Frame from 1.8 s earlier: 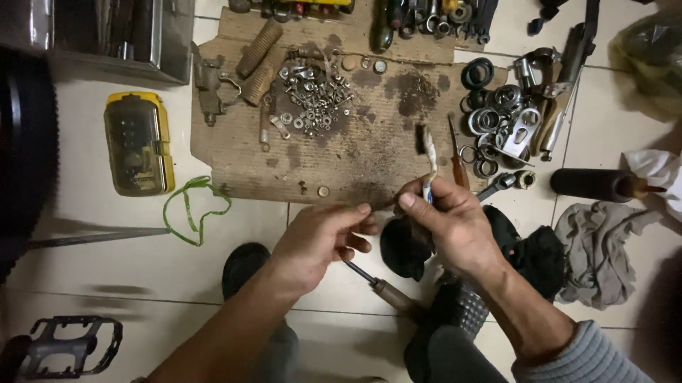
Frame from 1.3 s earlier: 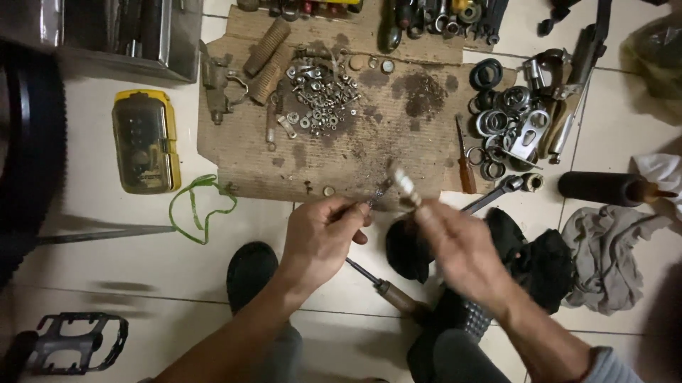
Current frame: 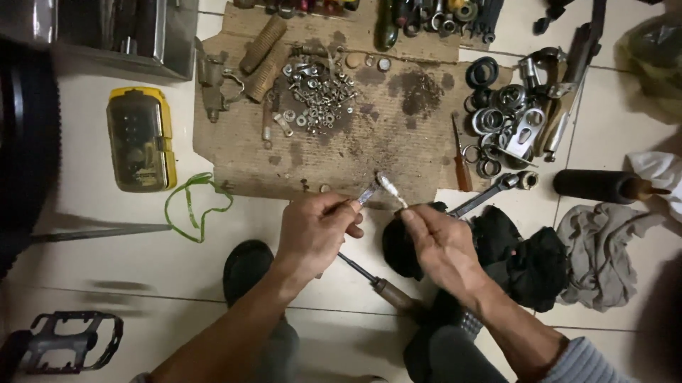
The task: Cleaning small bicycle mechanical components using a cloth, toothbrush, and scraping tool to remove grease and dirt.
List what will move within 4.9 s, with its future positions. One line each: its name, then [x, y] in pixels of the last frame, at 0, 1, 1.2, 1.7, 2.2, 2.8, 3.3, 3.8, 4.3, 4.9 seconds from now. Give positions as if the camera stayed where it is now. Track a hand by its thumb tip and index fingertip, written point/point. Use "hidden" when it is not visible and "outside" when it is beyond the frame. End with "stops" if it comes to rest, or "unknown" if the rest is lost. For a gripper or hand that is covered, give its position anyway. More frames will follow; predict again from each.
flat metal strip with a hole: [364, 197] [360, 194] [359, 197] [362, 199] [355, 192] [366, 187] [378, 182] hidden hidden hidden
blue and white toothbrush: [403, 204] [464, 175] [458, 182] [453, 172] [412, 136] stops
small black scouring cloth: [401, 247] [401, 247] [401, 247] [401, 247] [408, 232] [396, 202] [419, 177] [403, 190] [391, 190] [396, 188]
left hand: [354, 206]/[360, 208] [348, 208]/[354, 209] [348, 210]/[352, 212] [349, 211]/[353, 214] [344, 204]/[347, 207] [365, 211]/[372, 213] [363, 200]/[372, 206] [383, 203]/[389, 217] [374, 200]/[383, 209] [377, 203]/[379, 213]
right hand: [408, 212]/[406, 239] [458, 181]/[459, 185] [451, 191]/[450, 196] [446, 176]/[446, 179] [391, 251]/[419, 211] [373, 209]/[396, 166] [446, 148]/[434, 149] [425, 152]/[416, 173] [401, 160]/[406, 156] [397, 176]/[400, 160]

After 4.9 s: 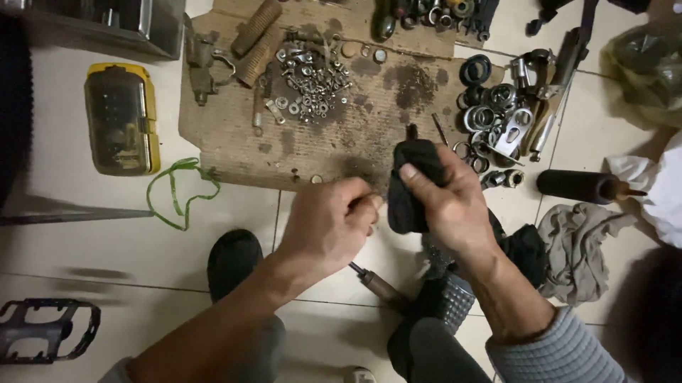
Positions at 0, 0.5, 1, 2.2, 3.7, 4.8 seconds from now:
flat metal strip with a hole: hidden [383, 189] [383, 207] [385, 189] [367, 178] [378, 191]
small black scouring cloth: [410, 186] [422, 199] [403, 223] [394, 228] [385, 231] [399, 227]
left hand: [376, 198]/[377, 208] [368, 193]/[370, 204] [376, 208]/[374, 215] [384, 219]/[381, 224] [375, 190]/[371, 186] [366, 202]/[369, 196]
right hand: [397, 172]/[400, 156] [419, 168]/[425, 135] [409, 191]/[400, 206] [388, 203]/[389, 197] [392, 203]/[386, 190] [405, 200]/[394, 197]

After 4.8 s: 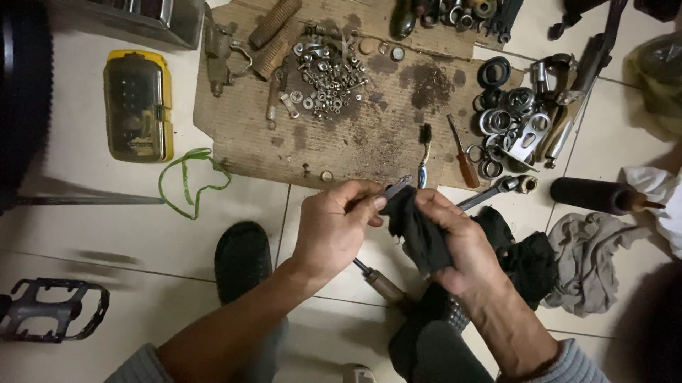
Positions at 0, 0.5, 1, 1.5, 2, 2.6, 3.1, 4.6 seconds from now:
flat metal strip with a hole: [393, 190] [398, 199] [403, 207] [394, 233] [387, 225] [386, 220] [336, 195] [354, 242]
small black scouring cloth: [418, 230] [405, 225] [463, 196] [399, 231] [393, 230] [418, 211] [372, 250] hidden
left hand: [381, 201]/[384, 195] [380, 202]/[387, 197] [385, 216]/[389, 221] [388, 237]/[395, 238] [381, 230]/[386, 238] [367, 228]/[376, 231] [324, 203]/[330, 204] [344, 249]/[337, 233]
right hand: [421, 201]/[410, 198] [393, 208]/[394, 203] [485, 162]/[473, 169] [414, 211]/[407, 220] [404, 210]/[408, 233] [428, 176]/[421, 180] [372, 256]/[377, 239] [366, 252]/[368, 246]

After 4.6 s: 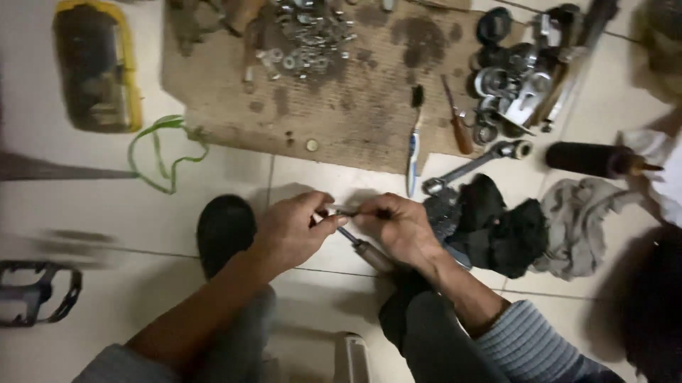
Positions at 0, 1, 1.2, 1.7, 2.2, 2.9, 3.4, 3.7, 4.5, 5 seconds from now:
flat metal strip with a hole: [347, 212] [355, 202] [354, 198] [357, 192] [378, 198] [427, 197] [500, 218] [456, 221] [422, 189] hidden
small black scouring cloth: hidden [401, 221] [399, 221] [395, 221] [433, 223] [495, 221] stops
large black rag: [500, 227] [500, 227] [500, 227] [500, 227] [500, 227] [564, 244] [613, 266] [645, 275] outside outside
grey steel wool pad: [442, 211] [442, 211] [442, 211] [442, 211] [442, 211] [442, 211] [442, 211] [442, 211] [548, 194] [527, 176]
left hand: [336, 219]/[329, 203] [346, 214]/[344, 209] [346, 208]/[344, 203] [350, 209]/[349, 195] [366, 216]/[368, 204] [420, 211]/[418, 197] [480, 231]/[484, 228] [450, 228]/[444, 218] [415, 206]/[408, 197] [435, 230]/[440, 222]
right hand: [360, 222]/[362, 216] [397, 242]/[411, 211] [404, 255]/[404, 214] [411, 234]/[404, 219] [412, 219]/[423, 213] [572, 268]/[579, 262] [619, 285]/[615, 291] [540, 257]/[550, 267] [505, 208]/[512, 180] [501, 191]/[525, 174]

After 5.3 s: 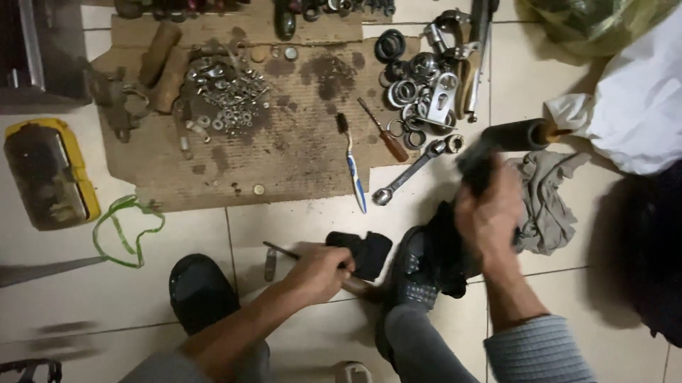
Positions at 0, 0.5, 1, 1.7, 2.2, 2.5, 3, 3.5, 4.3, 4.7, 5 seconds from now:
flat metal strip with a hole: hidden hidden [342, 224] [351, 229] [359, 234] hidden hidden hidden [345, 235] [346, 238] [359, 241]
large black rag: [448, 247] [448, 247] [483, 253] [429, 276] [370, 245] [355, 280] [335, 278] [335, 283] [338, 279] stops
grey steel wool pad: [476, 165] [384, 140] [377, 149] stops
left hand: [349, 273]/[349, 270] [333, 248]/[334, 241] [338, 240]/[336, 236] [360, 247]/[361, 240] [348, 253]/[348, 247] [342, 230]/[341, 231] [349, 242]/[350, 232] [342, 242]/[348, 232] [346, 247]/[348, 237] [344, 244]/[347, 232] [350, 250]/[361, 248]
right hand: [465, 182]/[491, 150] [387, 168]/[409, 126] [506, 256]/[515, 252] [367, 247]/[377, 207] [412, 179]/[414, 175] [340, 229]/[343, 222] [357, 223]/[354, 201] [351, 224]/[351, 221] [344, 221]/[350, 224] [350, 219]/[357, 214] [372, 212]/[364, 215]

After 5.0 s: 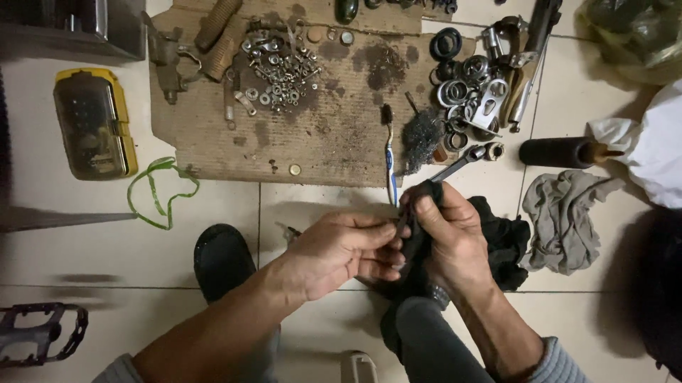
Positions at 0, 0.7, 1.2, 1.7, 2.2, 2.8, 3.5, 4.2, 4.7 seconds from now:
flat metal strip with a hole: [402, 222] [402, 213] [394, 210] hidden hidden [397, 200] [381, 214] [343, 238] [321, 252]
large black rag: [437, 236] [424, 224] [428, 223] [424, 233] [435, 237] [434, 234] [435, 238] [426, 242] [434, 232]
left hand: [393, 230]/[402, 230] [393, 231]/[392, 227] [383, 222]/[387, 218] [379, 209]/[384, 203] [393, 222]/[382, 212] [399, 219]/[383, 207] [376, 208]/[376, 203] [329, 235]/[331, 231] [318, 251]/[322, 250]
right hand: [420, 195]/[409, 197] [441, 180]/[419, 187] [449, 169]/[422, 179] [396, 201]/[401, 184] [398, 196]/[391, 210] [416, 183]/[407, 203] [397, 216]/[395, 210] [434, 225]/[440, 211] [334, 258]/[324, 246]

